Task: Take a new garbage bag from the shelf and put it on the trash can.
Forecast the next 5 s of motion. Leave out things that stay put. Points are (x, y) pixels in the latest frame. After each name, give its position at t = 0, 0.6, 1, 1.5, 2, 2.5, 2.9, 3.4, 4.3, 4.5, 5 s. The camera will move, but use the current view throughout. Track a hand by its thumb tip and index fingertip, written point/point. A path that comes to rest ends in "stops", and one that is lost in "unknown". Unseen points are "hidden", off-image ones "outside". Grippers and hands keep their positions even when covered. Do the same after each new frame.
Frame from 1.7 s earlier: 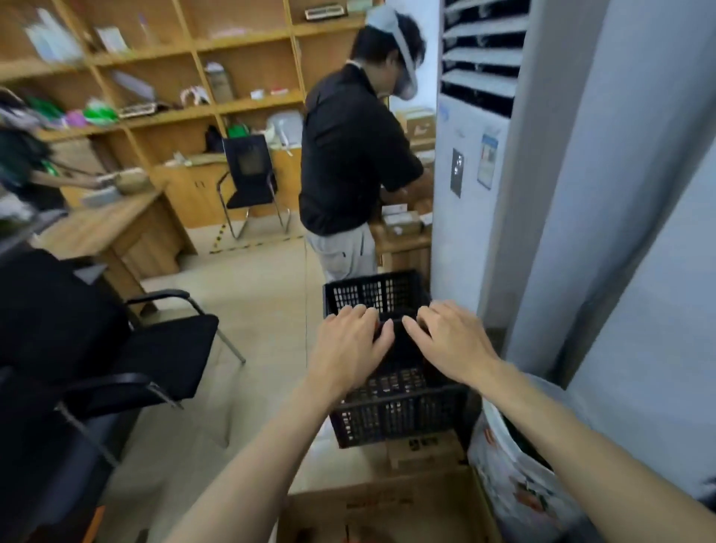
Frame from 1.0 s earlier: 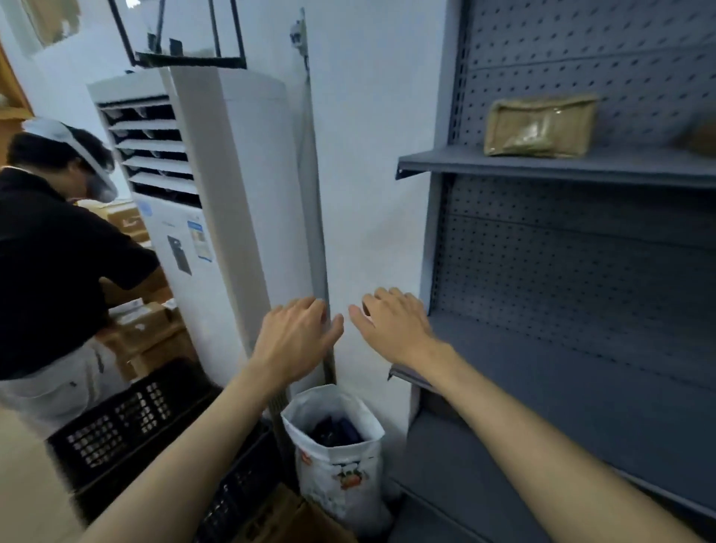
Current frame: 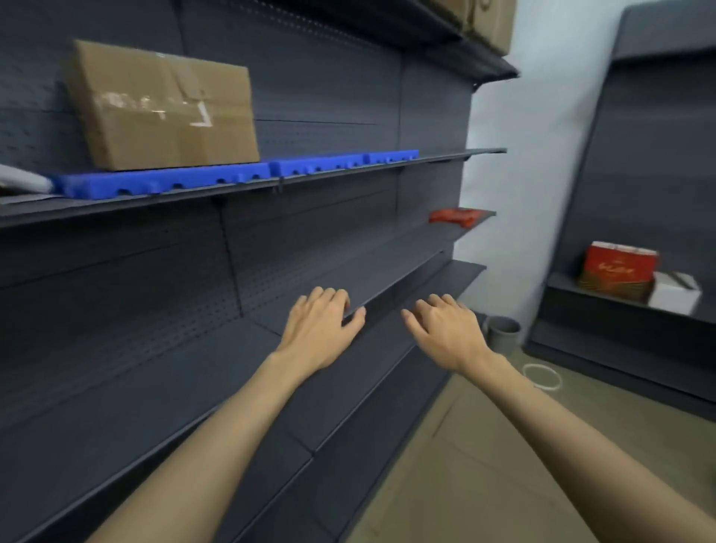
red plastic garbage bag: (458, 216) (458, 216) (458, 216) (458, 216) (458, 216) (458, 216) (458, 216) (458, 216) (459, 216) (464, 214) (499, 209)
left hand: (361, 307)/(343, 311) (521, 292)/(505, 291) (520, 258)/(509, 257) (521, 230)/(513, 230) (529, 209)/(520, 210) (502, 203)/(494, 205) (477, 200)/(471, 202) (459, 205)/(451, 207) (444, 218)/(435, 214) (449, 214)/(446, 218) (486, 203)/(484, 206)
right hand: (406, 311)/(424, 326) (545, 295)/(558, 306) (537, 264)/(547, 269) (541, 232)/(550, 240) (551, 209)/(557, 215) (520, 205)/(525, 210) (490, 202)/(494, 205) (472, 207)/(474, 210) (469, 221)/(472, 221) (477, 216)/(479, 215) (516, 210)/(516, 209)

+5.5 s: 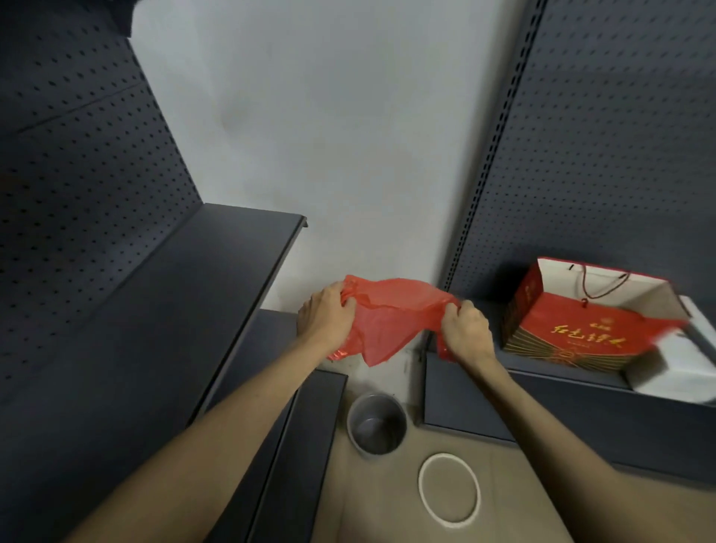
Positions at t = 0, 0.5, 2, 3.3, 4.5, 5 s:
red plastic garbage bag: (392, 316) (396, 363) (380, 432) (377, 432) (375, 412) (376, 413)
left hand: (348, 295)/(351, 286) (382, 338)/(375, 339) (357, 407)/(357, 412) (359, 411)/(358, 415) (349, 395)/(347, 397) (349, 392)/(348, 395)
right hand: (453, 305)/(455, 315) (440, 327)/(451, 342) (404, 408)/(404, 411) (383, 415)/(387, 414) (401, 393)/(403, 397) (402, 390)/(401, 394)

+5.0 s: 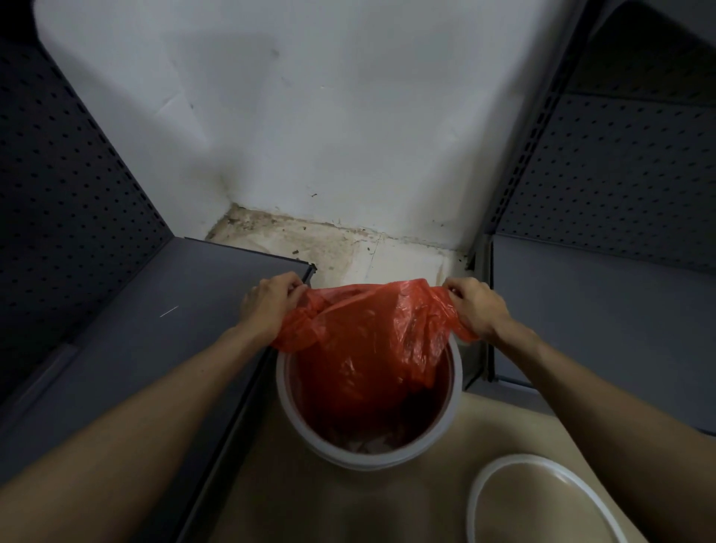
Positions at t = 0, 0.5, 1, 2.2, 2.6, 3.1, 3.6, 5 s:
red plastic garbage bag: (371, 347) (370, 347) (368, 356) (375, 355) (374, 348) (373, 342) (375, 357) (367, 363)
left hand: (304, 282)/(301, 291) (294, 290)/(305, 278) (323, 347)/(317, 301) (340, 366)/(310, 293) (340, 351)/(317, 280) (331, 377)/(327, 307) (330, 423)/(309, 315) (329, 436)/(286, 313)
right hand: (442, 286)/(438, 300) (453, 294)/(440, 285) (434, 283)/(468, 330) (412, 365)/(422, 290) (414, 337)/(428, 288) (418, 361)/(423, 316) (438, 368)/(436, 355) (416, 417)/(434, 319)

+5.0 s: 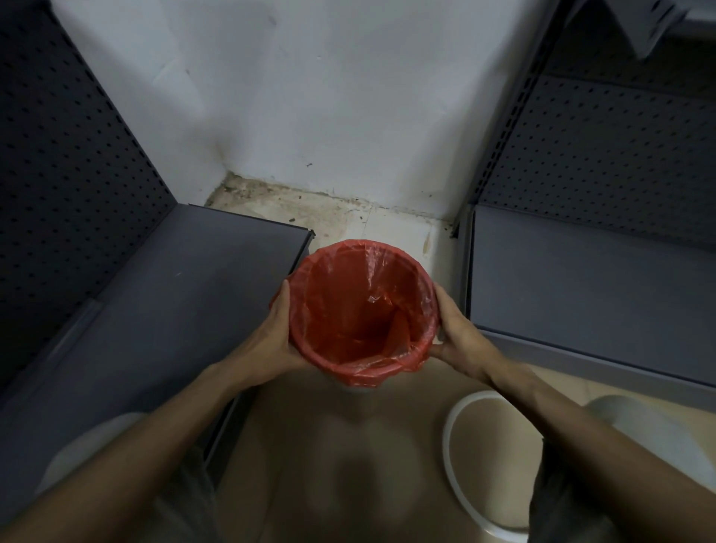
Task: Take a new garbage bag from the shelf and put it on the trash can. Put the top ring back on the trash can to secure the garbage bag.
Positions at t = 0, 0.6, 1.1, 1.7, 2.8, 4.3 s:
white plastic trash can ring: (509, 466) (509, 466) (509, 466) (509, 466) (551, 460) (366, 302)
left hand: (335, 364)/(297, 268) (284, 323)/(297, 269) (408, 246)/(408, 226) (522, 358)/(517, 337) (490, 403)/(489, 386) (303, 274)/(303, 272)
right hand: (405, 351)/(421, 273) (435, 332)/(435, 283) (511, 276)/(511, 256) (564, 389)/(578, 378) (630, 481)/(636, 481) (422, 280)/(423, 261)

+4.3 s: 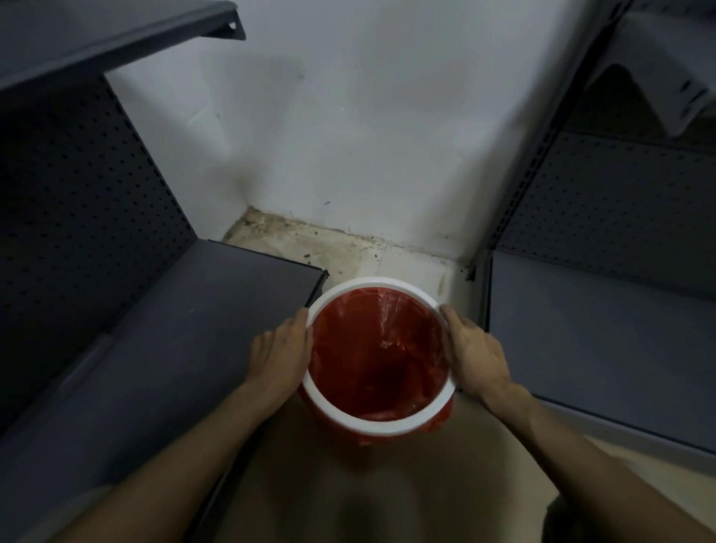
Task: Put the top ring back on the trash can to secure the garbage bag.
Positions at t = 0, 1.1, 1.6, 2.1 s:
left hand: (314, 323)/(314, 320) (315, 331)/(310, 296) (315, 345)/(305, 302) (317, 343)/(308, 302)
right hand: (437, 333)/(438, 314) (432, 337)/(432, 311) (430, 352)/(435, 309) (427, 349)/(434, 309)

